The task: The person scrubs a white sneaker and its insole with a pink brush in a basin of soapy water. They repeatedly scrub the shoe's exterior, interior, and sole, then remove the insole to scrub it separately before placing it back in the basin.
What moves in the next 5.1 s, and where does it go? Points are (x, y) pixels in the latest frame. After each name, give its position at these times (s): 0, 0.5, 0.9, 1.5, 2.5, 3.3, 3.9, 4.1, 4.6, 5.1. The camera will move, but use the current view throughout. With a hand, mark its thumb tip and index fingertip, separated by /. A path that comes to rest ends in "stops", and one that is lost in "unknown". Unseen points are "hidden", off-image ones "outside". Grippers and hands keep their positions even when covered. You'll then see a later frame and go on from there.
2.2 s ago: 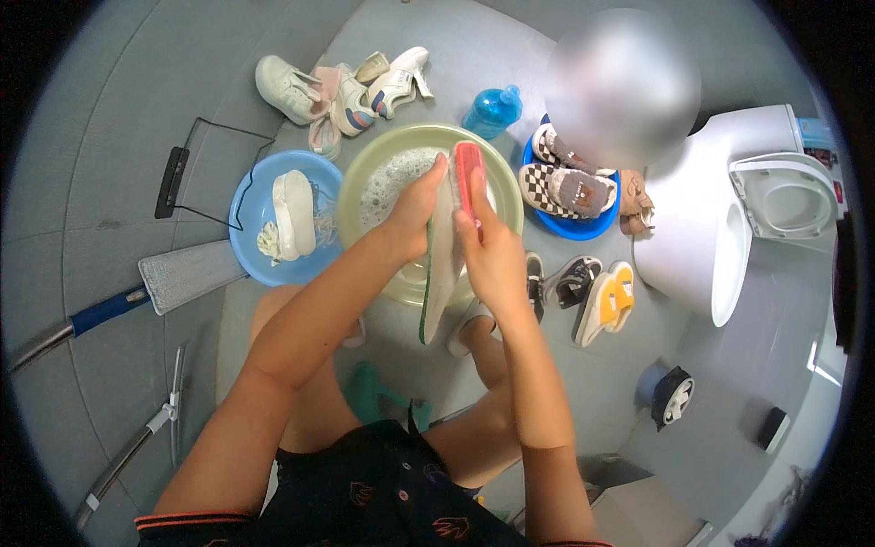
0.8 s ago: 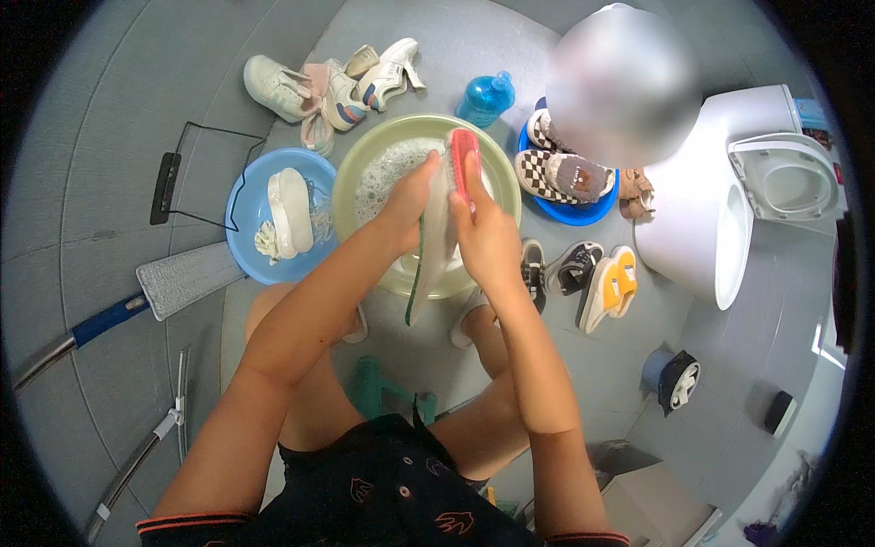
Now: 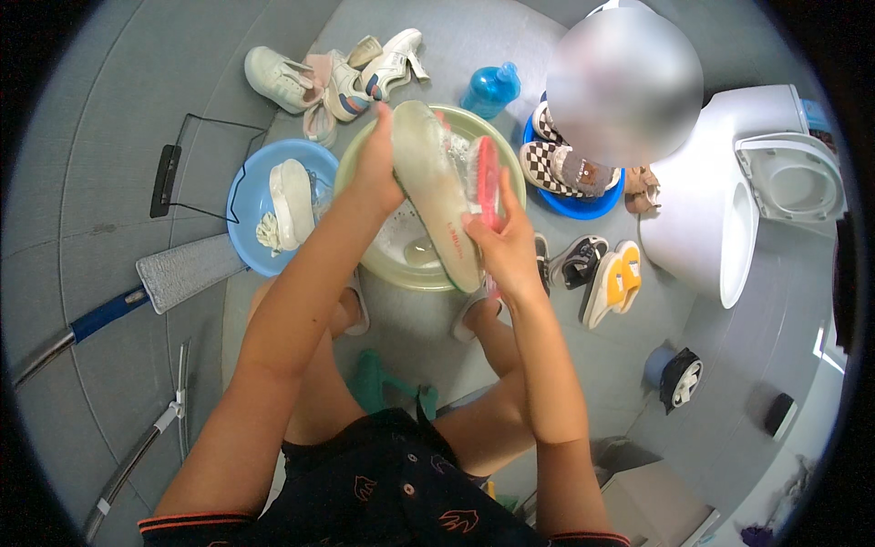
pink scrub brush: (487, 189) (550, 183) (566, 196) (566, 198) (496, 186) (462, 167) (458, 150) (431, 187) (480, 156) (438, 190)
whitish insole with green underside: (435, 191) (423, 175) (420, 190) (420, 190) hidden hidden hidden hidden hidden hidden
whitish insole with green underside: (418, 253) (418, 253) (418, 253) (454, 225) (444, 199) (432, 218) (425, 228) (414, 222) (438, 230) (419, 223)
left hand: (401, 115)/(438, 116) (415, 189)/(410, 178) (401, 222)/(401, 206) (461, 224)/(462, 221) (398, 114)/(467, 124) (417, 127)/(458, 131) (415, 143)/(456, 153) (408, 139)/(451, 153) (427, 148)/(468, 163) (411, 140)/(453, 151)
right hand: (469, 215)/(502, 171) (522, 190)/(556, 172) (542, 209)/(572, 190) (547, 215)/(574, 193) (468, 214)/(510, 168) (454, 205)/(456, 166) (445, 189)/(453, 147) (435, 210)/(441, 168) (467, 186)/(478, 146) (441, 215)/(452, 172)

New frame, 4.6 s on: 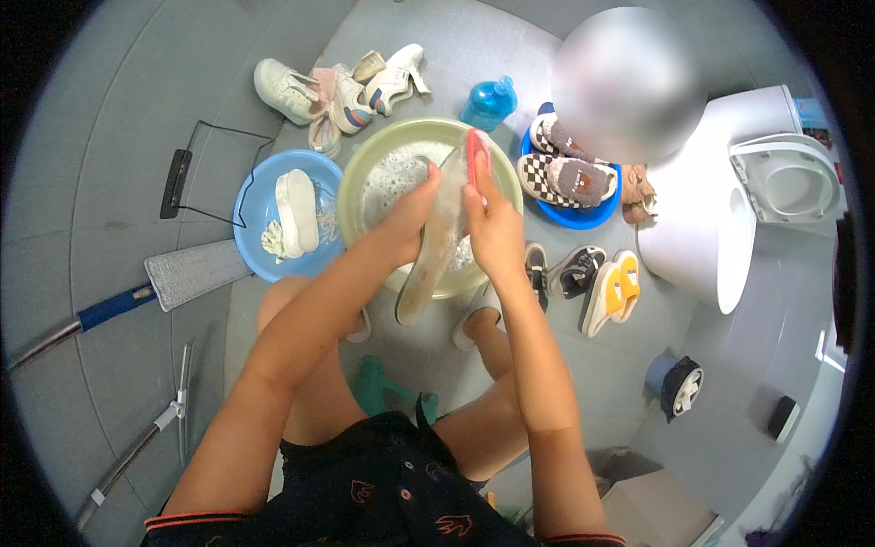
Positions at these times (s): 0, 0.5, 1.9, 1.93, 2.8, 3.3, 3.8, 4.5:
pink scrub brush: (477, 167) (438, 199) (485, 178) (486, 180) (445, 189) (454, 175) (475, 184) (474, 200)
whitish insole with green underside: (437, 238) (419, 230) (435, 229) (434, 225) (428, 235) (428, 232) (433, 230) (425, 202)
left hand: (427, 159)/(466, 174) (413, 152)/(452, 163) (423, 155)/(460, 170) (418, 152)/(457, 166) (422, 151)/(461, 162) (419, 154)/(456, 165) (421, 152)/(463, 162) (386, 130)/(445, 135)
right hand: (464, 195)/(476, 158) (440, 222)/(451, 182) (481, 200)/(497, 164) (484, 201)/(500, 165) (443, 214)/(452, 171) (448, 207)/(457, 168) (462, 210)/(478, 168) (453, 224)/(500, 188)

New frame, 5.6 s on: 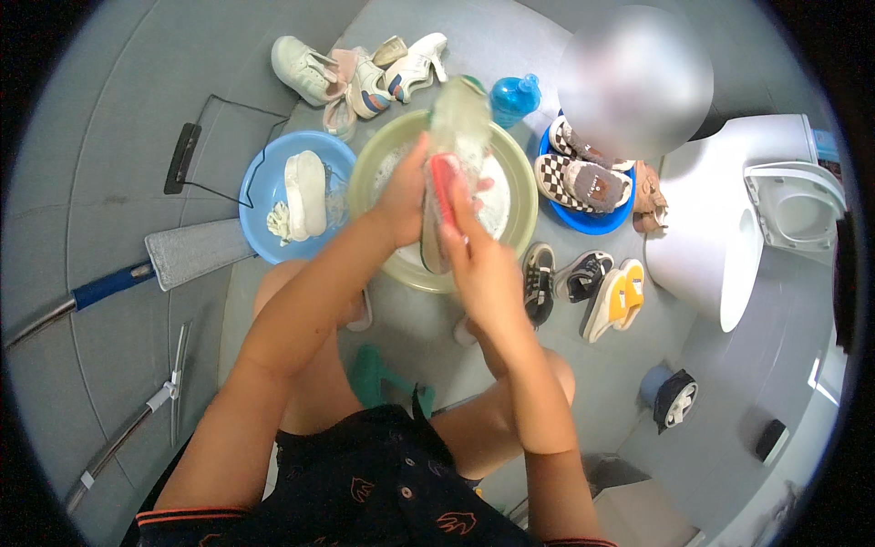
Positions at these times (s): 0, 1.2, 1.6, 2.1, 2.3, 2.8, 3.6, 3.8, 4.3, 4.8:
pink scrub brush: (444, 194) (494, 155) (475, 180) (458, 186) (502, 158) (454, 193) (535, 171) (535, 173) (520, 184) (509, 185)
whitish insole with green underside: (457, 150) (464, 185) (453, 177) (456, 157) (464, 202) (449, 149) (492, 184) (485, 183) (478, 175) (464, 180)
left hand: (430, 136)/(476, 142) (435, 142)/(478, 150) (430, 140)/(473, 150) (437, 145)/(475, 154) (442, 151)/(481, 161) (426, 131)/(468, 144) (493, 185)/(492, 143) (480, 160)/(469, 134) (467, 141)/(459, 104) (447, 113)/(462, 126)
right hand: (451, 223)/(462, 179) (475, 190)/(500, 145) (464, 212)/(487, 168) (463, 211)/(480, 167) (479, 187)/(500, 147) (458, 221)/(479, 174) (498, 202)/(529, 164) (496, 200)/(517, 164) (494, 222)/(517, 174) (489, 225)/(514, 174)

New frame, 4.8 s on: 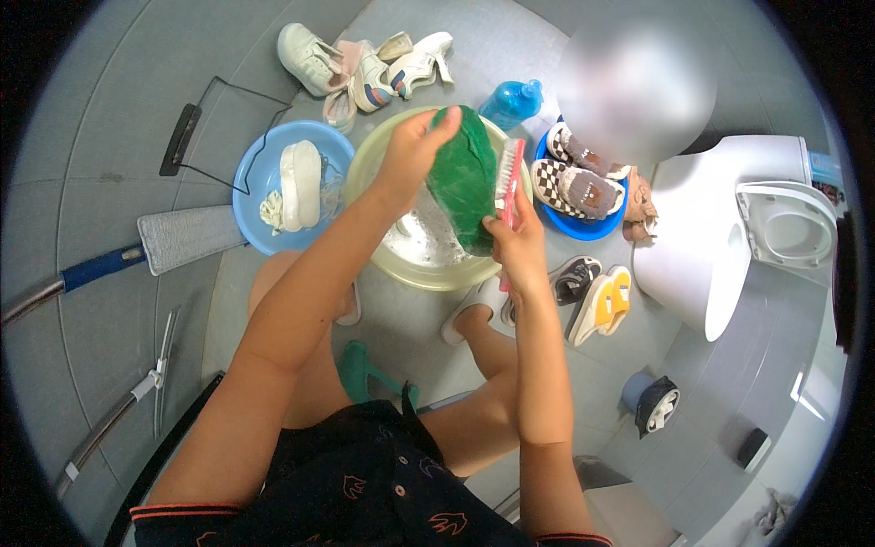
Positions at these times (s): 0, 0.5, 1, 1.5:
pink scrub brush: (509, 189) (519, 186) (511, 183) (457, 197)
whitish insole with green underside: (466, 181) (474, 192) (471, 199) (448, 140)
left hand: (456, 114)/(469, 128) (455, 135)/(447, 130) (493, 166)/(489, 168) (420, 107)/(475, 117)
right hand: (487, 227)/(513, 178) (492, 217)/(521, 174) (490, 206)/(501, 175) (465, 229)/(476, 184)

